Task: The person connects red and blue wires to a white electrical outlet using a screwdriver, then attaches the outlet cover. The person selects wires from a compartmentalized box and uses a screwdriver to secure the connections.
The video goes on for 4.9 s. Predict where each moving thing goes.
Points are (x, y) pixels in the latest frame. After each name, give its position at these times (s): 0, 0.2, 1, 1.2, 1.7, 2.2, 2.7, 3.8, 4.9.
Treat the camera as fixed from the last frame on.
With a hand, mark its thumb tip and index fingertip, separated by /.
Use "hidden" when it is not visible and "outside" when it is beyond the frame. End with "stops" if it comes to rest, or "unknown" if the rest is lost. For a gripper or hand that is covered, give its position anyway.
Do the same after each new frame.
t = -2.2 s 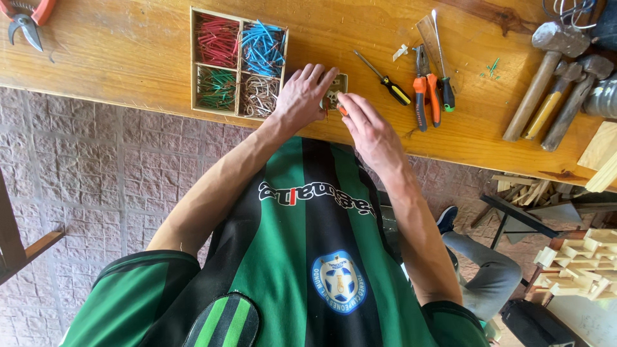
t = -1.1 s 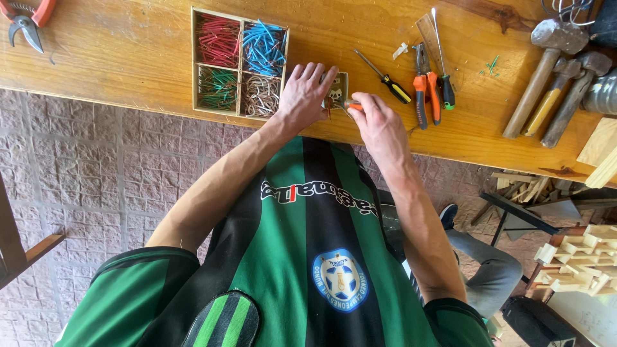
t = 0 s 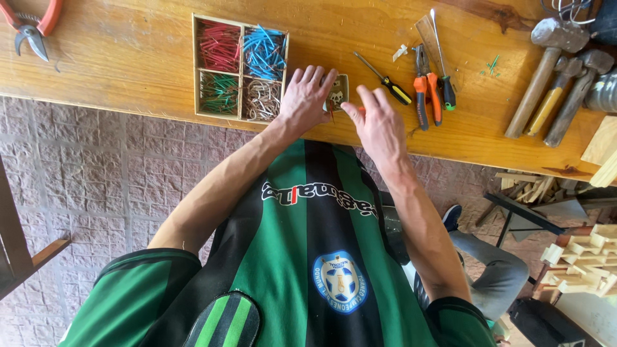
small red-orange screwdriver: (355, 110) (354, 114) (355, 117) (354, 113) (358, 108) (358, 112) (356, 111) (367, 106) hidden
white outlet box with wires: (336, 93) (337, 92) (336, 93) (337, 93) (336, 92) (336, 93) (336, 92) (332, 93) (369, 97)
left hand: (329, 114)/(333, 68) (328, 114)/(333, 69) (327, 115)/(332, 70) (328, 111)/(333, 70) (328, 117)/(332, 68) (323, 116)/(332, 72) (322, 116)/(333, 70) (316, 111)/(329, 71) (367, 142)/(363, 62)
right hand: (344, 105)/(360, 88) (349, 120)/(351, 114) (353, 123)/(353, 116) (340, 120)/(352, 110) (350, 104)/(365, 102) (346, 110)/(365, 123) (348, 113)/(359, 109) (365, 119)/(375, 109) (398, 103)/(383, 74)

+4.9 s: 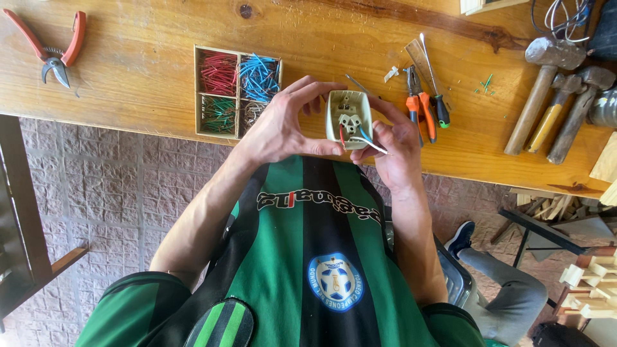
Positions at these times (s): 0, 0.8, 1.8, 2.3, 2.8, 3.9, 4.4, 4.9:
left hand: (344, 163)/(342, 88) (338, 171)/(339, 90) (333, 164)/(345, 93) (331, 161)/(344, 97) (335, 161)/(347, 96) (337, 156)/(339, 91) stops
right hand: (376, 126)/(366, 97) (376, 135)/(372, 98) (364, 137)/(348, 121) (364, 136)/(346, 121) (365, 139)/(347, 129) (363, 123)/(350, 119) (368, 119)/(351, 111) (367, 125)/(357, 104)

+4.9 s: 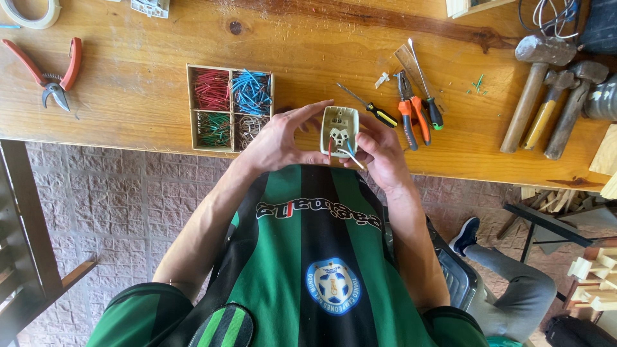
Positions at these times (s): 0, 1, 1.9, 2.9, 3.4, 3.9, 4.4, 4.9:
white outlet box with wires: (339, 131) (317, 123) (313, 127) stops
left hand: (330, 166)/(328, 101) (231, 123)/(224, 115) (208, 118)/(203, 113) (203, 106)/(201, 106) (197, 106)/(197, 98) (199, 96)/(201, 97) (187, 98)/(188, 95) (192, 102)/(196, 97)
right hand: (357, 136)/(347, 115) (326, 127)/(334, 112) (327, 132)/(333, 120) (347, 135)/(345, 129) (342, 131)/(341, 125) (346, 136)/(344, 131) (355, 135)/(353, 129) (356, 129)/(354, 125)

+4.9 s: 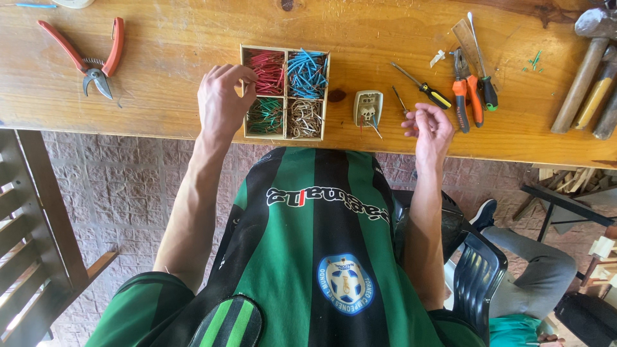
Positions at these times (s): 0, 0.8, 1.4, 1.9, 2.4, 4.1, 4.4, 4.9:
left hand: (251, 85)/(257, 79) (260, 70)/(256, 72) (265, 73)/(253, 74) (256, 70)/(261, 67) (257, 74)/(258, 68) outside outside (280, 2)/outside
right hand: (419, 110)/(416, 106) (419, 102)/(415, 99) (424, 90)/(419, 83) (425, 110)/(421, 104) (423, 105)/(419, 99) (423, 120)/(421, 114) (420, 125)/(416, 120) (397, 122)/(399, 113)

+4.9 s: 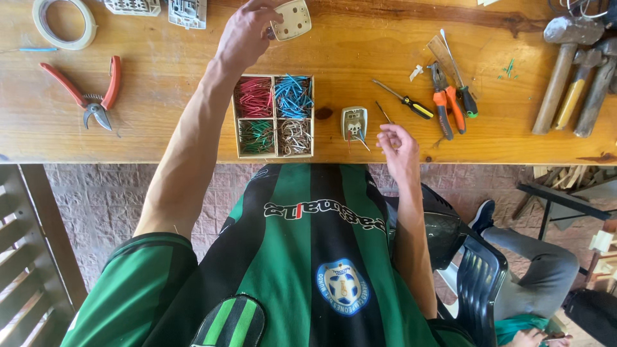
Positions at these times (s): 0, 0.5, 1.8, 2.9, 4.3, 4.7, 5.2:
short thin wire piece: hidden hidden hidden hidden (349, 147) (366, 167) (378, 165)
left hand: (264, 32)/(279, 18) (240, 76)/(239, 67) (243, 107)/(244, 101) (251, 97)/(244, 97) (346, 143)/(341, 141) (365, 163)/(356, 161) (379, 165)/(372, 166)
right hand: (381, 136)/(382, 127) (385, 120)/(382, 115) (386, 123)/(383, 115) (390, 126)/(386, 119) (348, 150)/(351, 144) (365, 170)/(368, 167) (376, 169)/(377, 166)

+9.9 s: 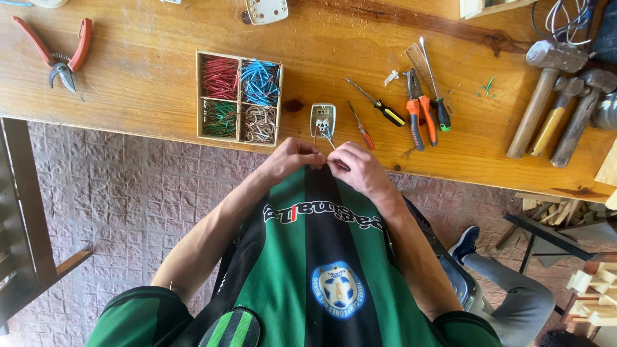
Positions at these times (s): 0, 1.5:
left hand: (325, 159)/(324, 162) (230, 99)/(232, 88)
right hand: (330, 159)/(328, 160) (341, 130)/(343, 118)

